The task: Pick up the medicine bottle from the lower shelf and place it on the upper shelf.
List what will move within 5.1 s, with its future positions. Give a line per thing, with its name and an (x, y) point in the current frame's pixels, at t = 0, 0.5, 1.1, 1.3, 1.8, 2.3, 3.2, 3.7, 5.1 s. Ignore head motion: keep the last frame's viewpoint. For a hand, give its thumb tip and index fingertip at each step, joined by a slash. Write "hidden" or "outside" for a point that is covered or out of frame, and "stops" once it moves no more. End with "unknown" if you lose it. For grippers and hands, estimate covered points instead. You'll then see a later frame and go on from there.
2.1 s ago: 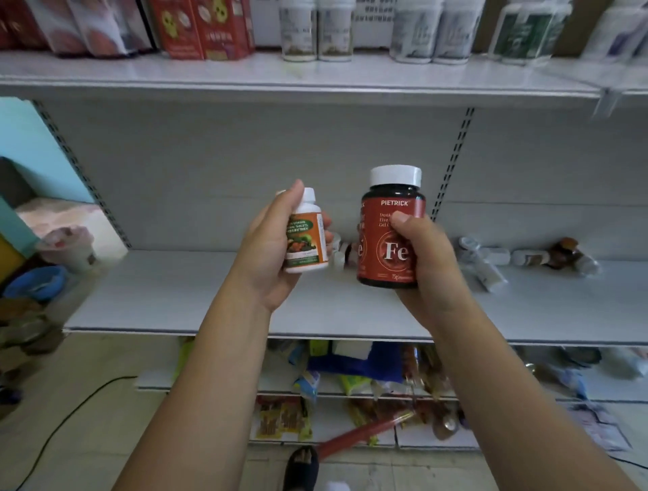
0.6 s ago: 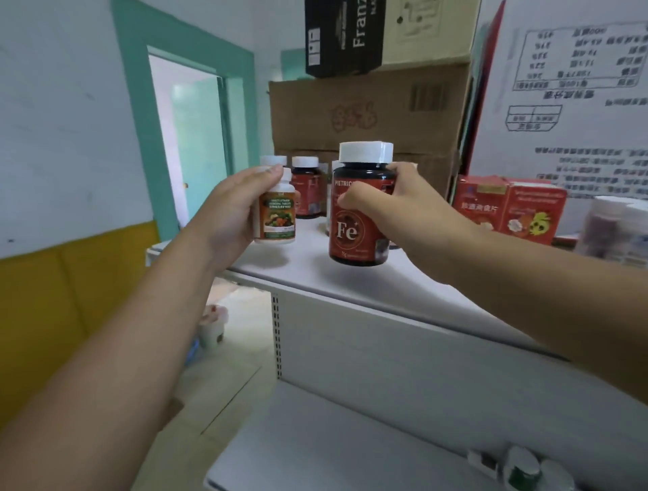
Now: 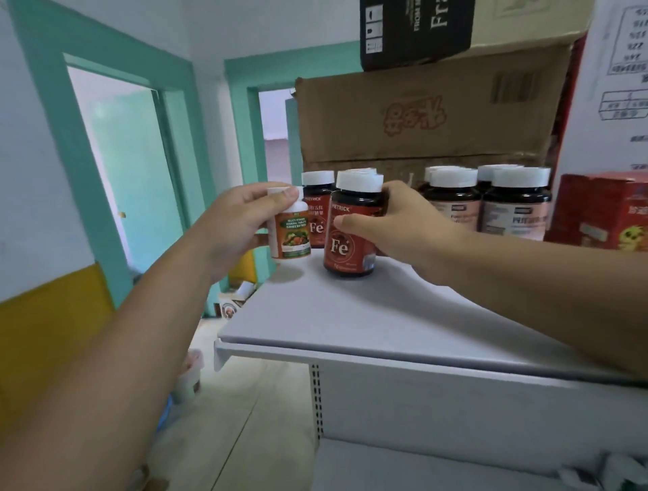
dark Fe supplement bottle with red label and white cap: (353, 225) (357, 218) (383, 236) (383, 236) hidden hidden hidden hidden hidden
white bottle with orange and green label: (290, 224) (296, 228) (344, 236) (508, 254) hidden hidden outside outside outside
left hand: (299, 193)/(307, 199) (302, 194)/(310, 199) (365, 218)/(367, 206) (567, 227)/(539, 220) unknown
right hand: (326, 222)/(340, 200) (343, 213)/(364, 185) (400, 292)/(392, 233) (543, 312)/(513, 250) unknown

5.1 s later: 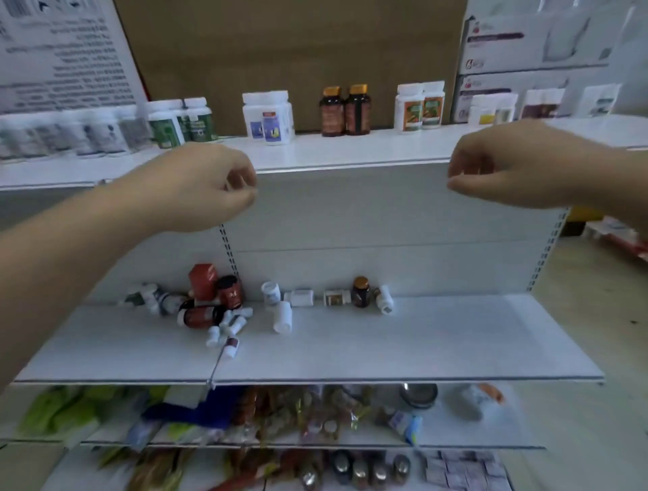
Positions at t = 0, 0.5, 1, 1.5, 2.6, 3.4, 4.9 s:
white bottle with blue label: (282, 317) (282, 317) (283, 312) (285, 310) (317, 130) (245, 122) (245, 126)
white bottle with orange and green label: (337, 298) (337, 298) (337, 298) (328, 313) (432, 130) (354, 125) (440, 114)
left hand: (256, 190)/(256, 189) (250, 323)/(250, 315) (294, 313)/(278, 308) (288, 306)/(288, 304) (331, 101)/(338, 100) (249, 102)/(248, 102) (400, 137)/(393, 142)
right hand: (446, 185)/(451, 183) (382, 333)/(383, 322) (344, 305)/(342, 295) (329, 311)/(335, 314) (420, 105)/(408, 107) (336, 103)/(343, 95) (432, 99)/(435, 87)

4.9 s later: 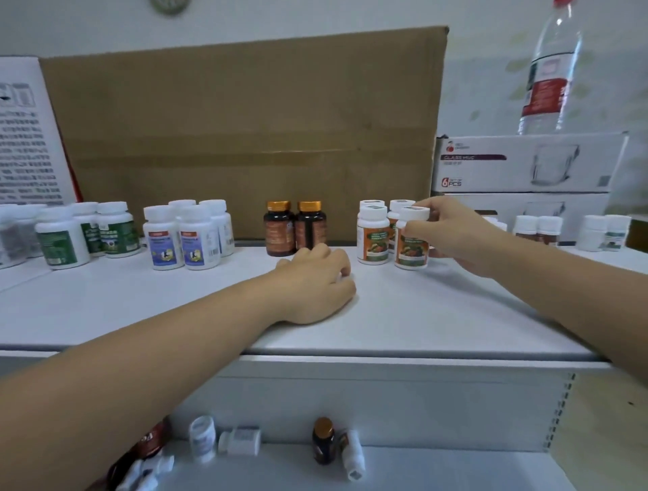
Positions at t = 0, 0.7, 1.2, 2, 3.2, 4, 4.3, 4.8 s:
amber bottle with gold cap: (323, 440) (323, 440) (323, 440) (323, 440) outside (208, 334) (319, 244) (307, 233)
white bottle with orange and green label: (352, 455) (352, 455) (352, 455) (352, 455) outside (408, 300) (415, 228) (413, 245)
left hand: (353, 277)/(348, 276) (353, 277)/(351, 276) (306, 282)/(309, 289) outside (295, 480)/(310, 486) (235, 280)/(259, 323) (344, 223)/(339, 227) (326, 225)/(319, 215)
right hand: (398, 226)/(403, 210) (398, 254)/(416, 225) (451, 292)/(451, 267) outside (364, 474)/(346, 479) (386, 269)/(365, 249) (403, 212)/(397, 204) (401, 253)/(414, 215)

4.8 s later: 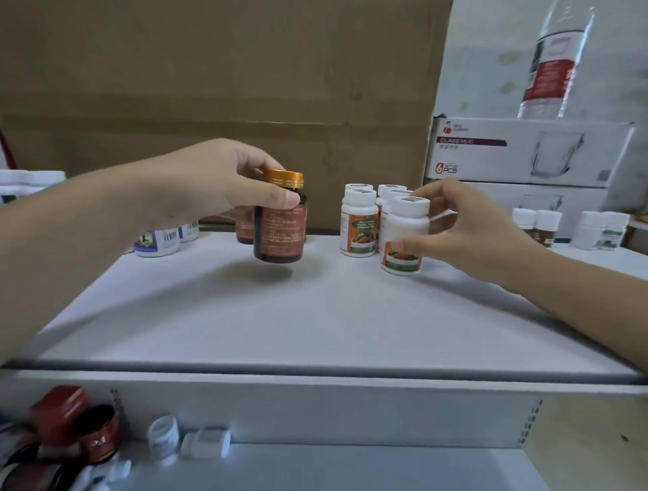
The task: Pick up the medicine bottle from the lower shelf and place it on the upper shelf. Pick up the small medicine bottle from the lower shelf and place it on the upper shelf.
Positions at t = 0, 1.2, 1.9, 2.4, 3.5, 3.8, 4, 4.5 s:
left hand: (304, 208)/(296, 197) (292, 224)/(287, 180) (234, 280)/(239, 266) unknown
right hand: (391, 245)/(407, 202) (362, 307)/(329, 287) (362, 298)/(339, 286) outside outside outside outside outside

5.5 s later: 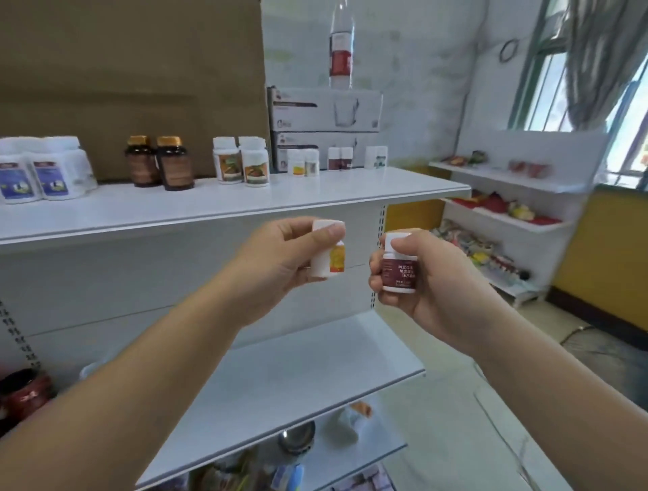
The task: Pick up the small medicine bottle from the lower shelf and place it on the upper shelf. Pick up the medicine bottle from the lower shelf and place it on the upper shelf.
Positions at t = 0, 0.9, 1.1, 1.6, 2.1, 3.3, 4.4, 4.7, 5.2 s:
small white bottle with yellow label: (328, 248) (343, 158) (340, 158) (340, 163) (340, 162) (320, 145) (303, 166) stops
small white bottle with maroon label: (400, 263) (365, 146) (361, 150) (359, 160) (355, 160) hidden (353, 158) stops
left hand: (341, 232)/(348, 236) (351, 155)/(344, 151) (347, 155)/(342, 148) (346, 160)/(340, 150) (345, 157)/(340, 149) (327, 139)/(323, 135) (303, 162)/(294, 153) (298, 168)/(288, 169) (208, 237)/(202, 233)
right hand: (385, 241)/(377, 241) (357, 142)/(358, 135) (353, 147)/(356, 140) (354, 164)/(355, 150) (353, 163)/(355, 150) (346, 166)/(339, 161) (340, 177)/(327, 179) (346, 178)/(335, 172) (395, 228)/(387, 231)

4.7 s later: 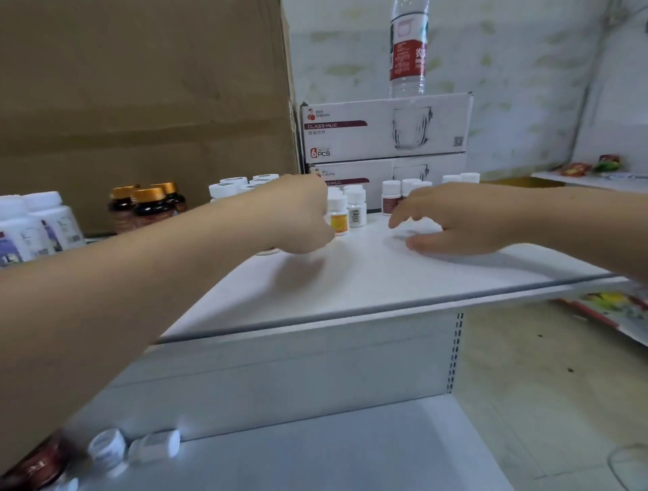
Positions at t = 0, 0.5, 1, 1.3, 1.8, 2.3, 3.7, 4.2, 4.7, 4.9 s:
dark Fe supplement bottle with red label and white cap: hidden outside outside outside outside outside outside outside outside (40, 225)
small white bottle with yellow label: hidden outside outside outside outside outside outside outside outside (135, 208)
left hand: (324, 225)/(307, 227) (56, 441)/(75, 407) outside outside outside outside unknown
right hand: (404, 239)/(387, 227) (515, 436)/(488, 413) outside outside outside outside outside outside outside (152, 194)/(147, 179)

